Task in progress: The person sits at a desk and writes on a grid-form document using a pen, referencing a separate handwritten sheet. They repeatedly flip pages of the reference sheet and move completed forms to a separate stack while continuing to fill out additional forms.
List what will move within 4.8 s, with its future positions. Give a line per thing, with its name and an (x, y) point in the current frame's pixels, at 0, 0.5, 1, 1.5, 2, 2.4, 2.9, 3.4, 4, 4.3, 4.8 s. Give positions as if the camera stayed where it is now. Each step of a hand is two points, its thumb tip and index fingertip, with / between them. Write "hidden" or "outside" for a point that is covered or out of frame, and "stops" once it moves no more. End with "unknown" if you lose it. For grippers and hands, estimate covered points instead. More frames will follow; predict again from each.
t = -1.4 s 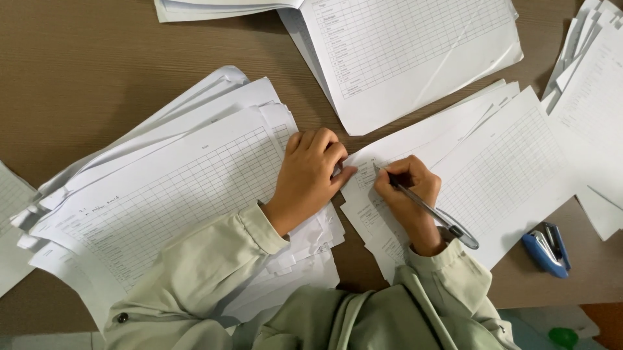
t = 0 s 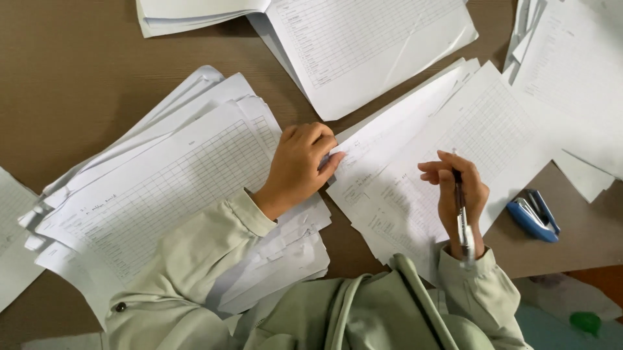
black and clear ballpoint pen: (461, 216) (481, 147) (438, 178) (409, 200) (562, 195) (479, 201) (467, 203) stops
bunch of white grid forms: (438, 156) (446, 194) (433, 177) (449, 202) (464, 176) (494, 107) (468, 72) (470, 35) (466, 35) (473, 54) (466, 57)
left hand: (342, 154)/(331, 152) (358, 204)/(375, 162) (363, 192)/(361, 165) (373, 226)/(362, 188) (409, 195)/(407, 168) (371, 124)/(374, 104) (366, 96)/(355, 78) (322, 40)/(319, 21) (337, 50)/(317, 15) (354, 56)/(294, 4) (349, 45)/(335, 20)
right hand: (436, 164)/(435, 157) (500, 96)/(475, 119) (524, 114)/(516, 119) (408, 189)/(396, 183) (556, 164)/(579, 163) (526, 185)/(521, 153) (575, 130)/outside (600, 85)/outside (535, 70)/(552, 49) (568, 82)/(621, 43) (584, 73)/(592, 54)

